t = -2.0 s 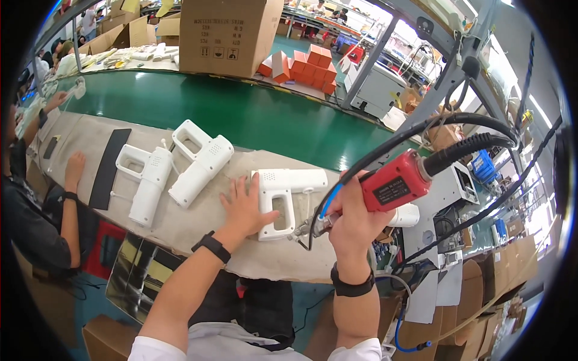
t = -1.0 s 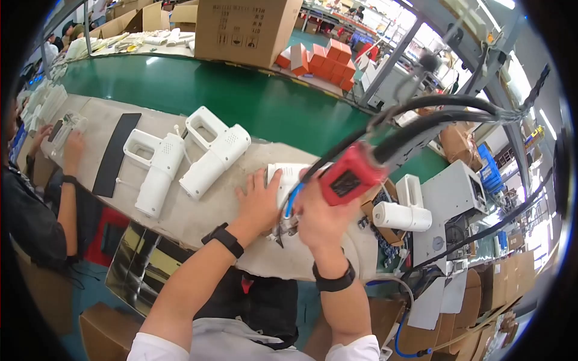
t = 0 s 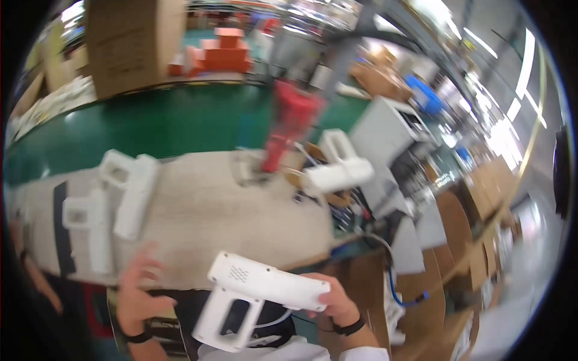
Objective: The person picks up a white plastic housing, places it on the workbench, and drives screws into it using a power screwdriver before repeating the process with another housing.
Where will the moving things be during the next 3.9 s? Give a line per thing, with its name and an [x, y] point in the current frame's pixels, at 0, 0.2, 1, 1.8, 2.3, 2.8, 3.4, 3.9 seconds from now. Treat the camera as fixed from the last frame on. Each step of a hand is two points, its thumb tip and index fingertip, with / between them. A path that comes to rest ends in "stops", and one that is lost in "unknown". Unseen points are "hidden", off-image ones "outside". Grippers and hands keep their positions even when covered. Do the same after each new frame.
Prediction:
red power screwdriver: [289, 122] [289, 122] [289, 122] [288, 143] [277, 152] [276, 155] [287, 126] [249, 134]
white plastic housing: [257, 285] [338, 318] hidden hidden hidden hidden hidden hidden
white plastic housing: [133, 190] [133, 190] [176, 198] [174, 235] [175, 234] [173, 231] [216, 227] [213, 228]
left hand: [166, 293]/[146, 248] [123, 243]/[106, 214] [204, 243]/[209, 203] [232, 240]/[215, 218] [230, 234]/[212, 217] [223, 231]/[206, 210] [222, 246]/[198, 219] [227, 244]/[200, 218]
right hand: [322, 298]/[300, 280] [389, 316]/[370, 310] [311, 300]/[326, 267] [236, 141]/[238, 143] [230, 147]/[232, 151] [228, 159]/[230, 161] [217, 127]/[216, 127] [201, 138]/[202, 141]

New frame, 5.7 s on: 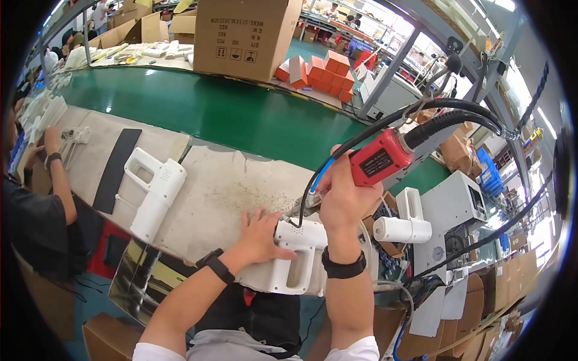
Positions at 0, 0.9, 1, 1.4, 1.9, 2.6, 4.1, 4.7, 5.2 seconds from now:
red power screwdriver: [372, 164] [345, 178] [340, 181] [407, 195] [380, 196] [378, 207] [403, 211] stops
white plastic housing: [300, 240] [300, 238] [299, 239] [304, 229] [304, 226] [302, 197] [251, 274] outside hidden
white plastic housing: [158, 192] [158, 192] [158, 192] [158, 192] [158, 192] [158, 192] [158, 192] [158, 192] [219, 198]
left hand: [292, 257]/[281, 216] [296, 254]/[282, 207] [297, 255]/[283, 207] [296, 252]/[279, 206] [300, 251]/[283, 212] [292, 223]/[277, 187] [213, 303]/[211, 247] [184, 238]/[168, 215] [230, 256]/[253, 225]
right hand: [343, 149]/[336, 151] [315, 174]/[316, 175] [308, 176]/[309, 177] [370, 175]/[366, 173] [348, 188]/[354, 184] [353, 201]/[355, 199] [308, 297]/[312, 278] outside outside

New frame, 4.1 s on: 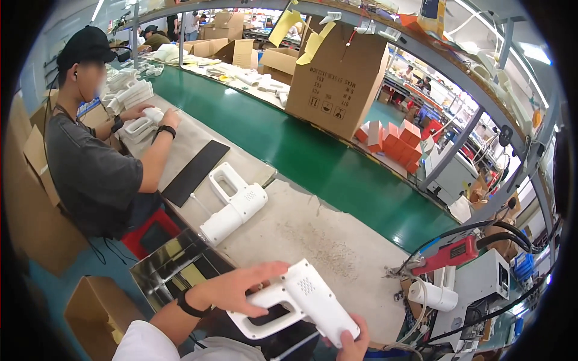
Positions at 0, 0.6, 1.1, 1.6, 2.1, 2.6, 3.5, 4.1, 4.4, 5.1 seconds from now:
red power screwdriver: [447, 256] [447, 256] [447, 256] [440, 235] [437, 245] [431, 252] [464, 260] [418, 229] [451, 251] [449, 262]
white plastic housing: [307, 298] outside hidden hidden hidden hidden hidden hidden hidden hidden
white plastic housing: [237, 207] [237, 207] [286, 231] [296, 252] [291, 256] [294, 255] [312, 267] [332, 280] [337, 273] [338, 271]
left hand: [267, 311]/[287, 266] [249, 253]/[243, 229] [287, 281]/[316, 261] [336, 291]/[335, 265] [337, 286]/[335, 268] [341, 285]/[339, 265] [315, 286]/[316, 256] [338, 298]/[334, 265] [341, 291]/[337, 260] [331, 284]/[333, 252]

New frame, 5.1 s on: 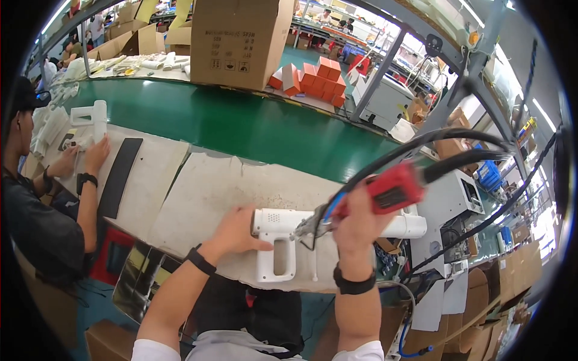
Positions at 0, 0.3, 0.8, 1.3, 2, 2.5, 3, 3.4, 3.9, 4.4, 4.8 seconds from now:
red power screwdriver: [387, 193] [362, 168] [325, 167] [366, 181] [378, 185] [364, 184] [381, 198] [395, 197] [404, 202] [376, 194] [355, 188]
white plastic housing: [283, 227] [292, 236] [291, 238] [292, 230] [293, 229] [294, 229] [296, 230] [294, 229] [295, 232] [292, 227] [290, 229]
left hand: [273, 245]/[263, 210] [281, 256]/[269, 216] [284, 254]/[273, 216] [287, 255]/[269, 210] [287, 254]/[269, 209] [289, 254]/[270, 209] [280, 240]/[285, 234] [279, 238]/[283, 233] [283, 242]/[286, 239] [287, 259]/[270, 211] [287, 262]/[270, 215]
right hand: [347, 180]/[353, 177] [327, 155]/[328, 157] [296, 162]/[298, 163] [318, 171]/[324, 171] [331, 176]/[339, 176] [327, 179]/[329, 179] [351, 190]/[352, 188] [369, 196]/[363, 195] [378, 208]/[374, 201] [341, 185]/[346, 184] [316, 178]/[318, 184]

